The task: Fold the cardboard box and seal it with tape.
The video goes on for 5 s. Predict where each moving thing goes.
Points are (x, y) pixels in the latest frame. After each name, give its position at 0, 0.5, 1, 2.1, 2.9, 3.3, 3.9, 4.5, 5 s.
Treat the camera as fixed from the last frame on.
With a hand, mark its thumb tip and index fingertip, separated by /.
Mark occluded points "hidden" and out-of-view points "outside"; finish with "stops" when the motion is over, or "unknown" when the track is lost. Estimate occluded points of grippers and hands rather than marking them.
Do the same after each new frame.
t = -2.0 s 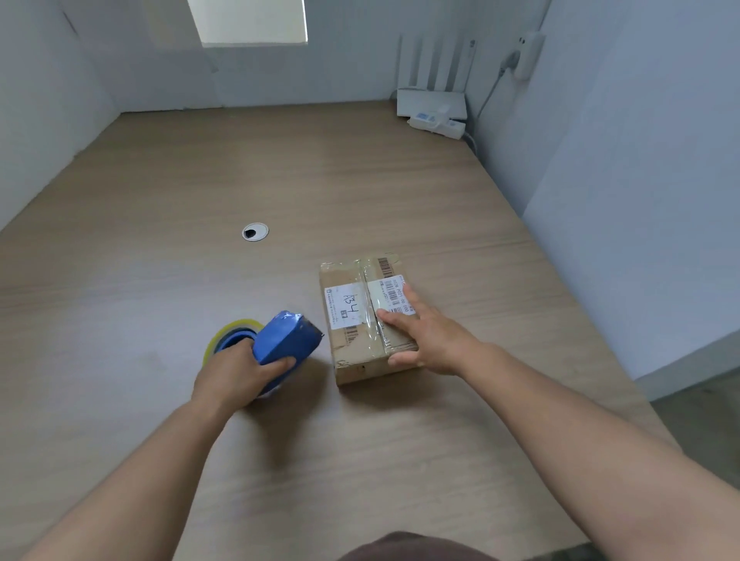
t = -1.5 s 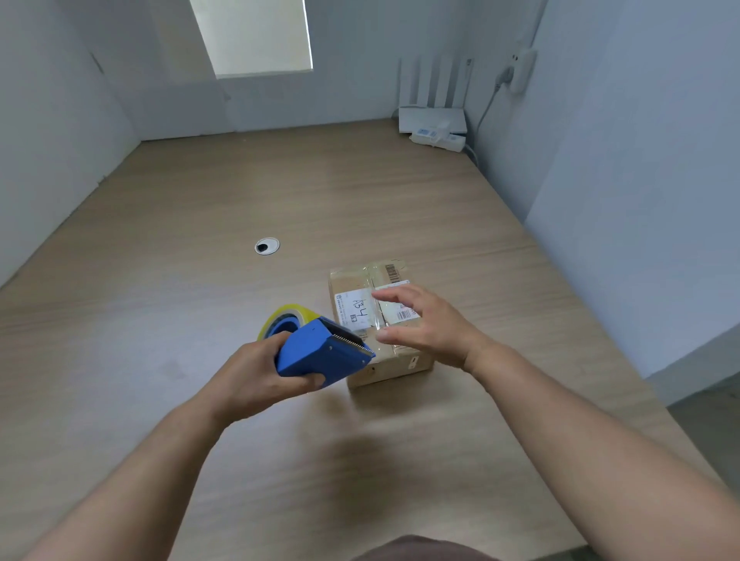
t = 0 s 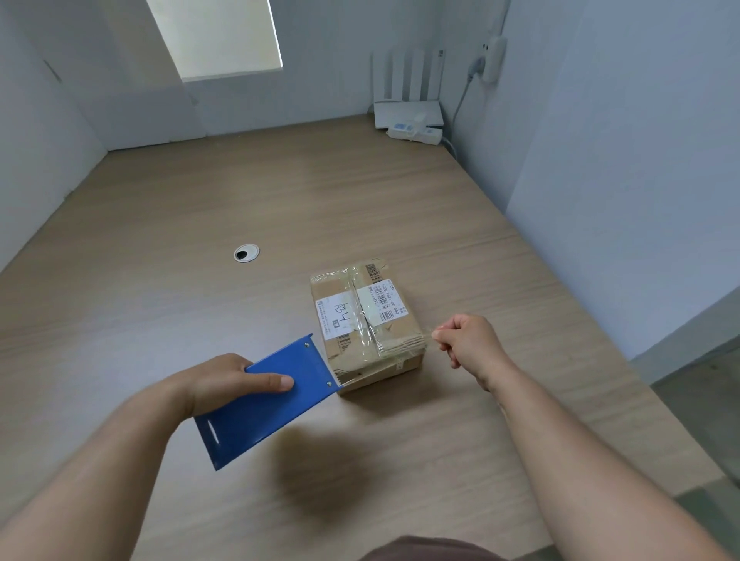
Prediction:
small cardboard box: (365, 324) (365, 324) (353, 312) (369, 310) (342, 310) (342, 313) stops
blue tape dispenser with tape roll: (266, 399) (283, 393) (317, 402) (244, 398) (227, 380) stops
left hand: (290, 385)/(270, 400) (310, 376)/(286, 393) (343, 376)/(319, 399) (266, 382)/(245, 392) (339, 338)/(295, 328) (325, 342)/(292, 326) (349, 352)/(318, 309) (312, 369)/(319, 312) (331, 366)/(317, 319)
right hand: (437, 335)/(441, 338) (437, 341)/(455, 335) (411, 310)/(423, 308) (414, 317)/(426, 323) (349, 334)/(392, 325) (387, 324)/(396, 312) (363, 352)/(363, 295) (395, 333)/(359, 300) (383, 347)/(366, 300)

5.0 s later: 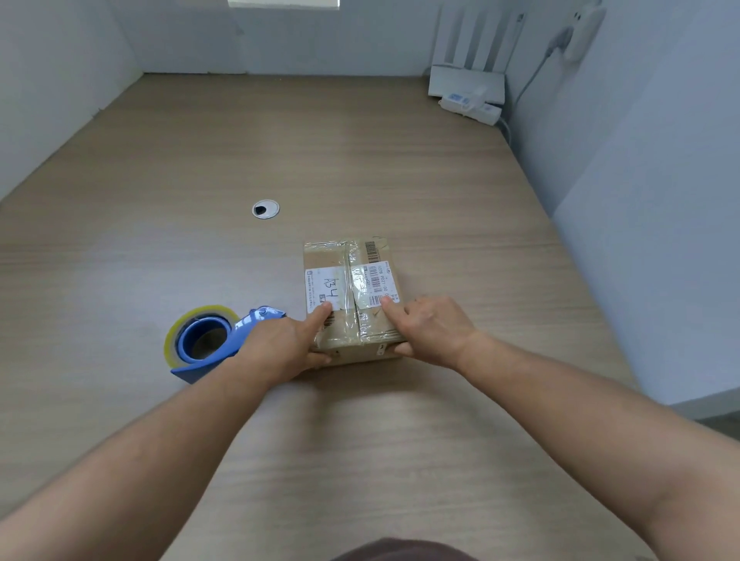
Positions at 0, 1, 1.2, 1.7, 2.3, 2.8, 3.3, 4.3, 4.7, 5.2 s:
small cardboard box: (353, 300) (387, 372) (393, 340) (376, 324) (375, 314) (381, 335) (388, 331) (360, 351) outside hidden
left hand: (330, 349)/(325, 296) (344, 313)/(333, 321) (340, 271)/(348, 279) (347, 305)/(339, 315) (304, 312)/(309, 314) (351, 290)/(297, 236) (315, 317)/(316, 335) (244, 408)/(255, 444) outside unknown
right hand: (389, 341)/(381, 287) (412, 290)/(428, 324) (437, 251)/(422, 298) (404, 310)/(417, 327) (466, 300)/(459, 317) (453, 287)/(446, 289) (399, 335)/(440, 351) (462, 269)/(465, 292) (282, 434)/(302, 451) outside

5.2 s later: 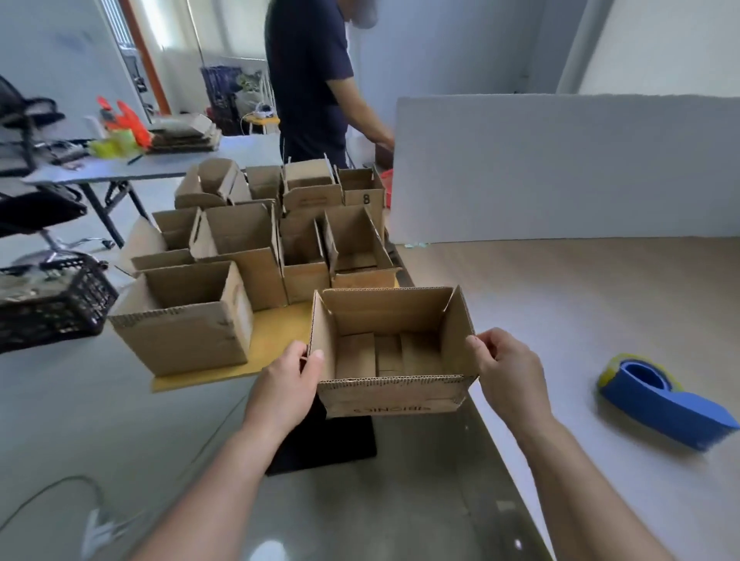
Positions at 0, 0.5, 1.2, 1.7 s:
small cardboard box: (391, 353) (294, 293) (277, 304) (271, 299)
left hand: (316, 347)/(307, 366) (243, 312)/(230, 313) (235, 298)/(225, 298) (240, 271)/(234, 262)
right hand: (472, 335)/(471, 350) (348, 279)/(353, 285) (323, 286)/(325, 290) (331, 273)/(337, 276)

